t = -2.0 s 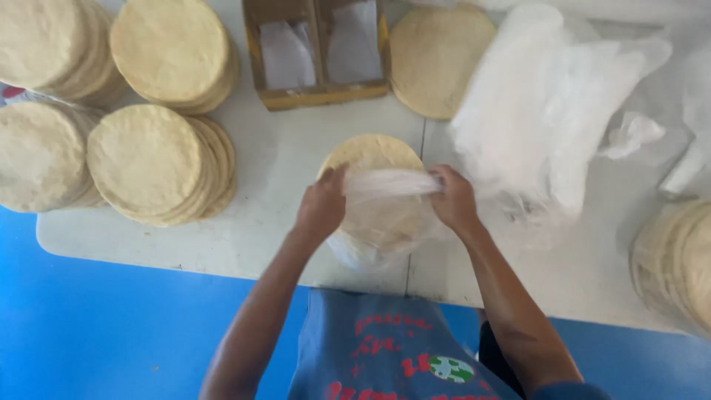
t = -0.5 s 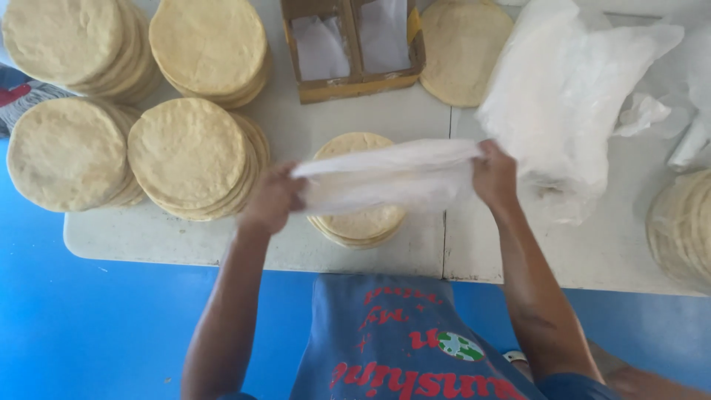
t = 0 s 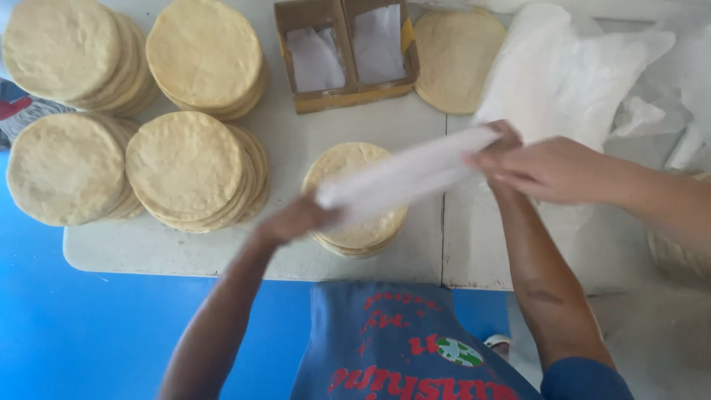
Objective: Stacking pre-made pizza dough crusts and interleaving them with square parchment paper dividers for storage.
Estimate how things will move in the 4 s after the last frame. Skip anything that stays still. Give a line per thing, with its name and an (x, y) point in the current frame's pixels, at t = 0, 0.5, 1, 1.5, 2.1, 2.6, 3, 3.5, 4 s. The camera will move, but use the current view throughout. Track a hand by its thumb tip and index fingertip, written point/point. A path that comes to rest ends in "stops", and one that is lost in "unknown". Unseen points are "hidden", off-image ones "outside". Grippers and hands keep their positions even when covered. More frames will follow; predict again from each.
clear plastic bag: (405, 174) (366, 124) (357, 152) (341, 165) (334, 154) (336, 150) (334, 151) (336, 158) (358, 158)
stack of pizza crusts: (355, 200) (355, 200) (355, 200) (355, 200) (355, 200) (355, 200) (343, 210) (343, 212) (343, 218)
left hand: (333, 211)/(332, 202) (316, 129)/(309, 135) (325, 170)/(325, 178) (291, 169)/(284, 171) (310, 173)/(321, 172) (307, 165)/(309, 163) (336, 179)/(339, 182) (357, 163)/(364, 184) (313, 140)/(327, 152)
right hand: (464, 152)/(480, 127) (404, 126)/(402, 114) (379, 170)/(382, 180) (385, 176)/(392, 185) (377, 159)/(369, 178) (366, 166)/(362, 177) (370, 171)/(374, 182) (389, 167)/(383, 179) (402, 178)/(411, 176)

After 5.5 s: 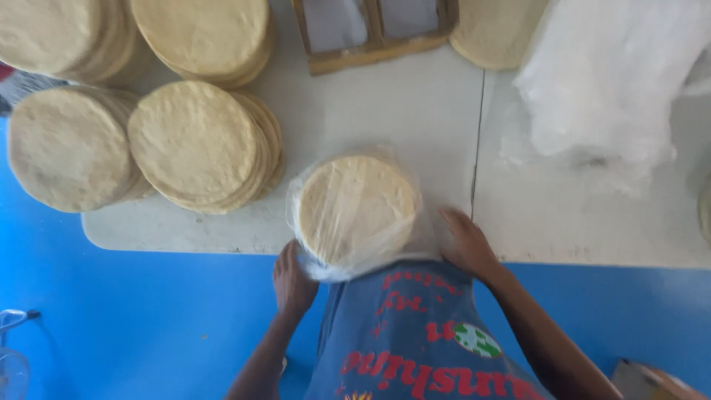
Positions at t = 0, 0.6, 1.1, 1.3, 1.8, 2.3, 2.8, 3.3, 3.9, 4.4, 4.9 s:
clear plastic bag: (364, 217) (364, 217) (387, 181) (389, 210) (388, 235) (394, 225) (392, 206) (394, 212) (397, 215) (406, 198) (398, 190)
stack of pizza crusts: (358, 213) (358, 213) (358, 213) (358, 213) (358, 213) (399, 209) (394, 183) (397, 205) (396, 213) (414, 182) (412, 174)
left hand: (315, 267)/(297, 243) (342, 259)/(339, 248) (341, 217)/(340, 206) (312, 257)/(316, 236) (320, 259)/(316, 244) (335, 211)/(350, 204) (355, 127)/(370, 143) (359, 151)/(370, 163) (337, 143)/(340, 148) (347, 182)/(372, 192) (349, 219)/(338, 229)
right hand: (444, 247)/(445, 211) (429, 228)/(427, 210) (449, 272)/(445, 270) (486, 310)/(475, 301) (454, 270)/(456, 265) (443, 157)/(432, 148) (457, 164)/(432, 168) (446, 211)/(443, 205) (471, 215)/(469, 226) (426, 234)/(418, 230) (442, 228)/(439, 229)

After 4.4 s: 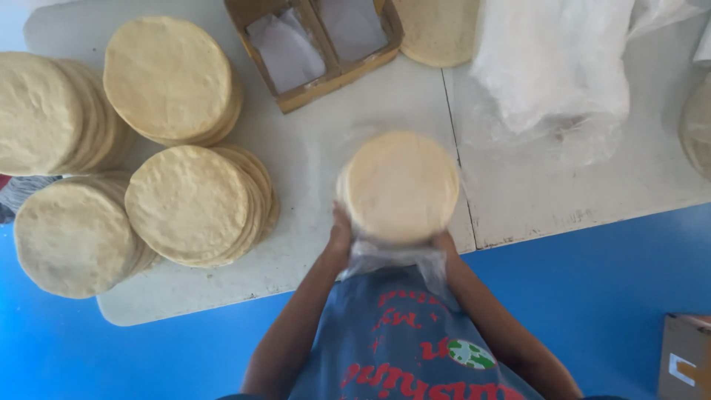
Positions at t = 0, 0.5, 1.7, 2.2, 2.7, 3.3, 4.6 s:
clear plastic bag: (398, 206) (389, 199) (352, 216) (365, 213) (349, 241) (356, 248) (375, 217)
stack of pizza crusts: (400, 189) (392, 183) (392, 183) (392, 183) (379, 207) (378, 222) (405, 203)
left hand: (337, 202)/(364, 207) (347, 237)/(339, 249) (260, 294)/(254, 276) (344, 157)/(325, 128) (342, 189)/(331, 177) (346, 177)/(348, 180) (298, 250)/(301, 239)
right hand: (425, 237)/(417, 234) (438, 228)/(436, 229) (387, 266)/(381, 264) (318, 267)/(310, 230) (429, 196)/(427, 188) (429, 190)/(416, 195) (449, 210)/(440, 202)

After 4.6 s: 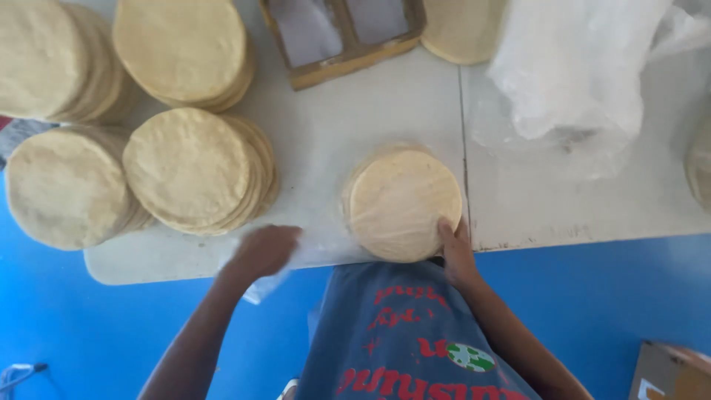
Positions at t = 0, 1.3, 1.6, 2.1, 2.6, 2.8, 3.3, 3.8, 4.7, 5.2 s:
clear plastic bag: (372, 217) (342, 177) (333, 191) (342, 178) (335, 190) (340, 193) (372, 188) (392, 196) (385, 206) (379, 209)
stack of pizza crusts: (403, 204) (377, 209) (381, 225) (380, 217) (378, 217) (382, 231) (399, 223) (424, 221) (396, 219) (392, 217)
left hand: (292, 243)/(296, 233) (351, 196)/(333, 180) (354, 199)/(344, 181) (308, 173)/(316, 163) (347, 181)/(329, 170) (425, 238)/(411, 204) (357, 206)/(352, 200) (371, 214)/(365, 199) (356, 183)/(353, 191) (342, 181)/(343, 188)
right hand: (446, 215)/(438, 207) (376, 170)/(384, 146) (339, 189)/(339, 176) (325, 176)/(341, 175) (320, 189)/(316, 177) (324, 159)/(320, 146) (357, 121)/(355, 131) (338, 145)/(346, 163) (376, 173)/(373, 166) (349, 212)/(350, 199)

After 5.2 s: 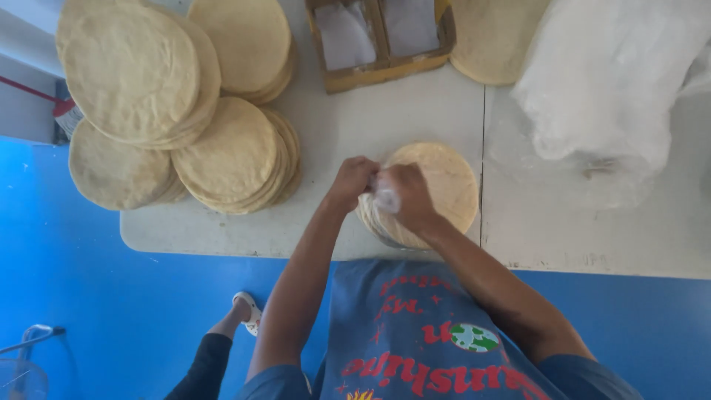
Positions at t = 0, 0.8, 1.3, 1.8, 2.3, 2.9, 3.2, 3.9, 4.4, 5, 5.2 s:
clear plastic bag: (409, 196) (420, 206) (425, 201) (412, 208) (407, 208) (416, 201) (420, 204) (543, 235) outside outside outside
stack of pizza crusts: (422, 194) (433, 205) (438, 200) (423, 207) (420, 209) (427, 201) (431, 204) (558, 244) outside outside outside
left hand: (377, 167)/(377, 173) (374, 198)/(377, 195) (377, 190)/(381, 181) (365, 178)/(365, 172) (355, 188)/(361, 183) (359, 191)/(360, 191) (338, 190)/(346, 190) (488, 209)/(513, 221) (654, 156)/(643, 159) (560, 142)/(548, 128) (509, 144)/(504, 135)
right hand: (381, 193)/(383, 179) (375, 202)/(381, 194) (382, 179)/(388, 175) (372, 182)/(375, 181) (375, 194)/(364, 187) (366, 201)/(366, 191) (362, 201)/(367, 181) (552, 230)/(560, 206) outside outside/(688, 133) (617, 153)/(643, 146)

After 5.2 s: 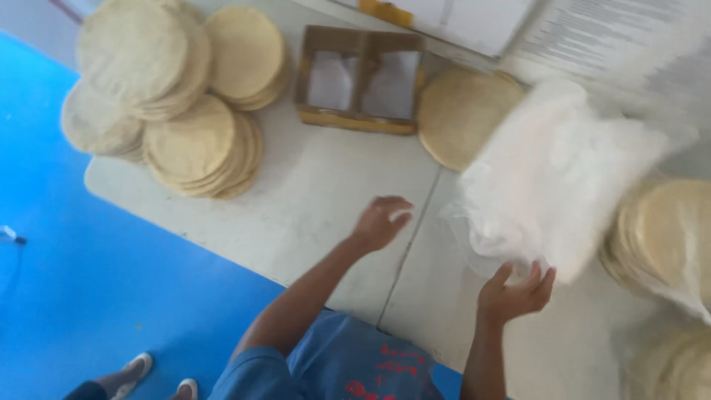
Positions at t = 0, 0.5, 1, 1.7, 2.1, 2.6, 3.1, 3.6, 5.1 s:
stack of pizza crusts: (144, 58) (133, 69) (161, 81) (196, 102) (309, 181) (287, 170) (285, 180) stops
round pizza crust: (133, 49) (116, 64) (145, 74) (180, 93) (298, 175) (276, 164) (280, 188) (386, 188) (334, 182)
square parchment paper sheet: hidden hidden hidden hidden hidden (286, 62) (286, 62) (286, 62) (285, 41)
left hand: (407, 217)/(409, 208) (9, 34)/(23, 48) (43, 40)/(79, 60) (33, 69)/(82, 61) (210, 152)/(235, 153) (240, 164)/(213, 145) (258, 161)/(236, 136) (320, 186)/(311, 131) (254, 169)/(254, 170)
right hand: (507, 261)/(534, 263) (246, 185)/(261, 162) (129, 54)/(172, 52) (202, 71)/(208, 77) (319, 163)/(327, 156) (326, 161)/(336, 157) (309, 177)/(327, 169) (408, 219)/(410, 207) (323, 55)/(333, 65)

